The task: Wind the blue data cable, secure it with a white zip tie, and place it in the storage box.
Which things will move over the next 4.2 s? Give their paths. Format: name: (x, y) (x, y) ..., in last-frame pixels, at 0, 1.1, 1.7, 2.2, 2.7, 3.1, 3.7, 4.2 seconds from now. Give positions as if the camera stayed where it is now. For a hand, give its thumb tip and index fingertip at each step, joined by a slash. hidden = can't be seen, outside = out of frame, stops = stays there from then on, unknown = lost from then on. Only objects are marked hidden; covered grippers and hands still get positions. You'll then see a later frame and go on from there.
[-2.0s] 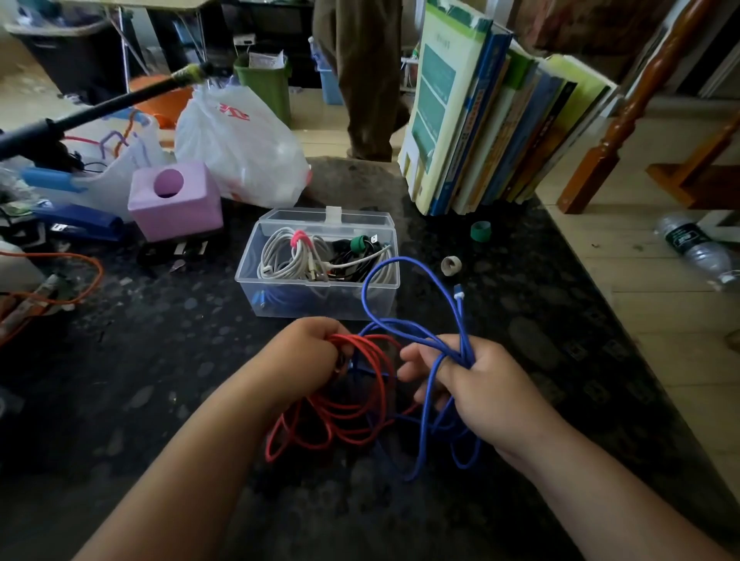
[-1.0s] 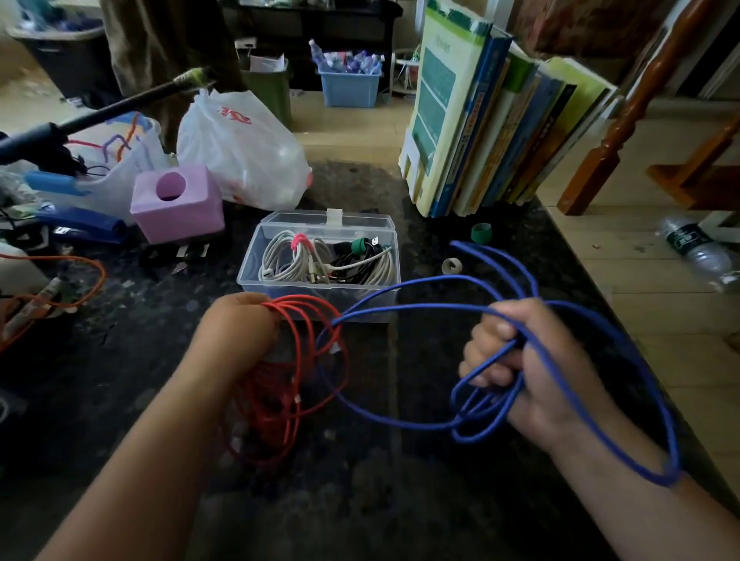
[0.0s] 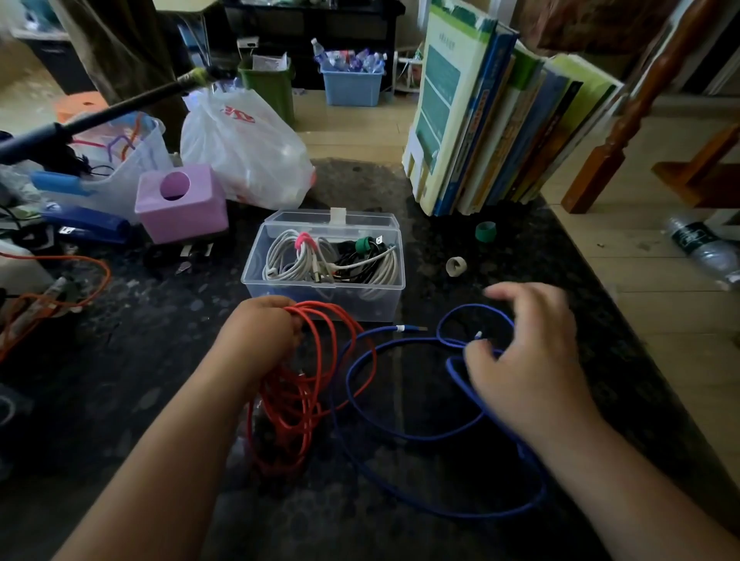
blue data cable: (445, 399) (423, 363) (438, 349) (469, 341) (440, 351) (428, 352) (373, 316) (389, 367)
red data cable: (301, 384) (294, 385) (297, 387) (273, 367) stops
left hand: (285, 337)/(303, 332) (280, 333)/(304, 321) (274, 339)/(289, 340) (442, 324)/(450, 371) (383, 281)/(397, 242) (366, 297)/(396, 286) (314, 235)/(446, 273) (380, 307)/(396, 306)
right hand: (480, 338)/(484, 294) (424, 375)/(419, 386) (454, 292)/(460, 351) (512, 250)/(509, 320) (353, 443)/(359, 442) (512, 313)/(465, 340) (401, 383)/(413, 408) (403, 433)/(411, 401)

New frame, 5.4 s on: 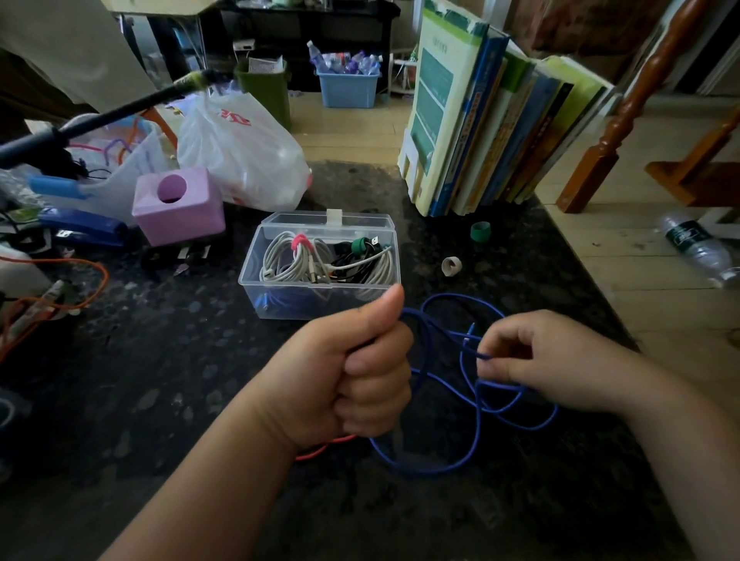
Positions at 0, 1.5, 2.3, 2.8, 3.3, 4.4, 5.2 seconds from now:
blue data cable: (437, 364) (347, 309) (402, 299) (416, 279) (414, 296) (346, 323) (348, 277)
red data cable: (321, 448) (321, 448) (321, 448) (450, 392) (465, 395) stops
left hand: (409, 296)/(355, 359) (359, 302)/(379, 279) (361, 283)/(311, 319) (282, 247)/(267, 307) (332, 282)/(304, 332) (336, 238)/(375, 271) (316, 223)/(355, 239)
right hand: (468, 373)/(473, 369) (384, 506)/(338, 494) (529, 327)/(507, 300) (570, 289)/(591, 294) (524, 308)/(557, 277) (359, 397)/(396, 413) (490, 300)/(494, 321)

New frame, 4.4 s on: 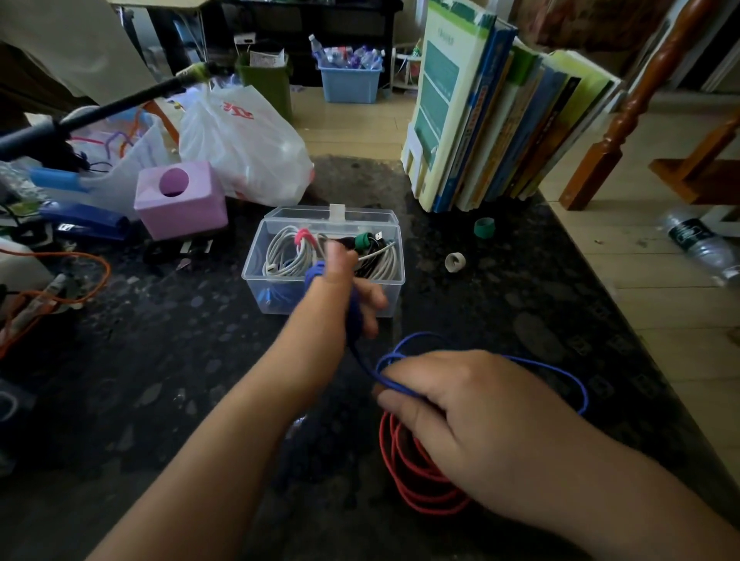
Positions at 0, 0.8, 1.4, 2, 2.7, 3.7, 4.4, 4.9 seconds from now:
blue data cable: (353, 318) (354, 272) (332, 260) (375, 300) (263, 238) (366, 324) (425, 346) (325, 276)
red data cable: (416, 463) (416, 463) (416, 463) (416, 463) (420, 411) (588, 382) (508, 333) (466, 372)
left hand: (342, 232)/(380, 266) (323, 216)/(363, 232) (369, 271)/(368, 231) (422, 309)/(370, 336) (295, 212)/(272, 274) (396, 337)/(362, 363) (473, 368)/(448, 398) (362, 254)/(373, 290)
right hand: (366, 392)/(403, 408) (496, 296)/(500, 317) (391, 417)/(386, 415) (440, 325)/(454, 280) (418, 391)/(422, 360) (429, 282)/(431, 290) (411, 362)/(407, 375) (361, 401)/(368, 410)

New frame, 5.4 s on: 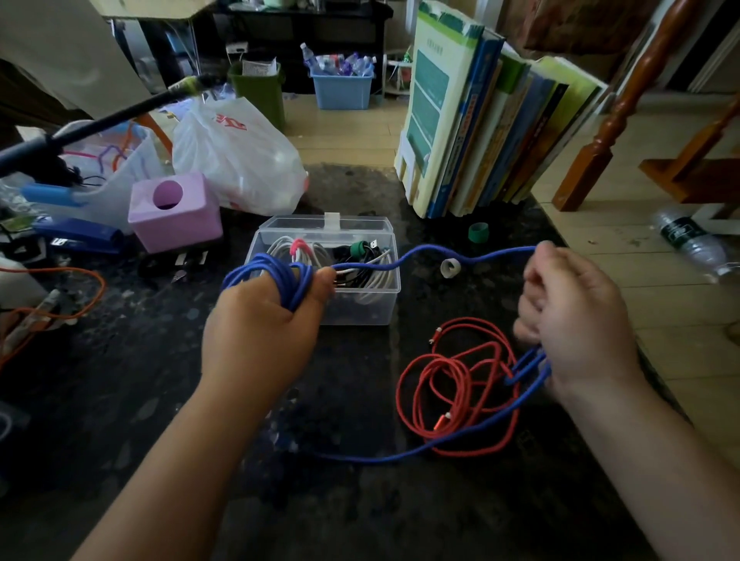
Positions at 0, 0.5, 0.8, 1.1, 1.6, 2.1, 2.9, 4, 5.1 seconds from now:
blue data cable: (289, 281) (262, 273) (311, 284) (383, 309) (310, 269) (393, 343) (307, 281) (363, 330) (383, 323)
left hand: (336, 265)/(301, 314) (304, 256)/(297, 302) (287, 233)/(305, 268) (369, 268)/(389, 305) (256, 205)/(357, 218) (447, 373)/(390, 373) (272, 244)/(239, 294) (412, 354)/(360, 380) (387, 316)/(334, 357)
right hand: (544, 243)/(524, 282) (505, 296)/(508, 309) (482, 330)/(458, 328) (423, 297)/(396, 324) (337, 457)/(346, 475) (426, 345)/(431, 345) (460, 300)/(449, 307) (624, 215)/(563, 275) (489, 307)/(477, 321)

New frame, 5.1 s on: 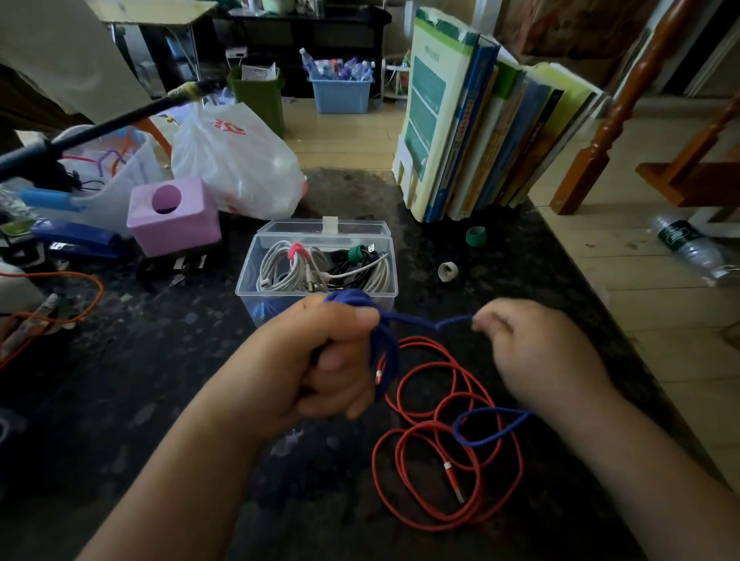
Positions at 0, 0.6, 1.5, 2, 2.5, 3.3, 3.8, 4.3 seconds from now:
blue data cable: (379, 327) (325, 286) (414, 359) (320, 276) (413, 332) (420, 374) (435, 375) (424, 380)
left hand: (382, 321)/(329, 362) (373, 301)/(366, 300) (398, 315)/(350, 368) (368, 256)/(371, 294) (382, 246)/(408, 349) (418, 301)/(436, 400) (449, 323)/(447, 386) (425, 315)/(407, 354)
right hand: (485, 311)/(474, 324) (362, 462)/(340, 442) (458, 372)/(452, 388) (324, 464)/(351, 467) (451, 302)/(436, 328) (422, 338)/(407, 328) (466, 305)/(440, 330) (465, 261)/(448, 282)

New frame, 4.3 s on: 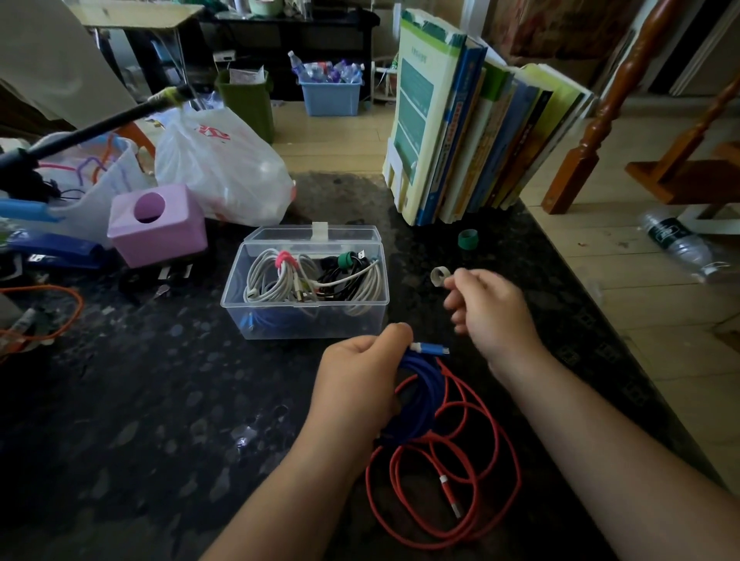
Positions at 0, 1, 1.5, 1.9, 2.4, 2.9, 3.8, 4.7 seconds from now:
blue data cable: (416, 393) (384, 382) (401, 364) (389, 360) (388, 362) (405, 366) (387, 361) (404, 360)
white cable tie strap: (441, 276) (426, 314) (429, 321) (434, 355) (435, 357) (428, 340) (394, 366) (388, 360)
left hand: (415, 326)/(398, 366) (376, 321)/(358, 366) (441, 326)/(396, 379) (410, 345)/(372, 383) (407, 352)/(366, 385) (435, 370)/(389, 401) (369, 301)/(354, 366) (375, 312)/(378, 361)
right hand: (457, 267)/(439, 288) (436, 300)/(415, 323) (435, 324)/(414, 329) (418, 332)/(455, 402) (446, 384)/(414, 386) (438, 329)/(415, 346) (391, 366)/(386, 392) (385, 383)/(414, 337)

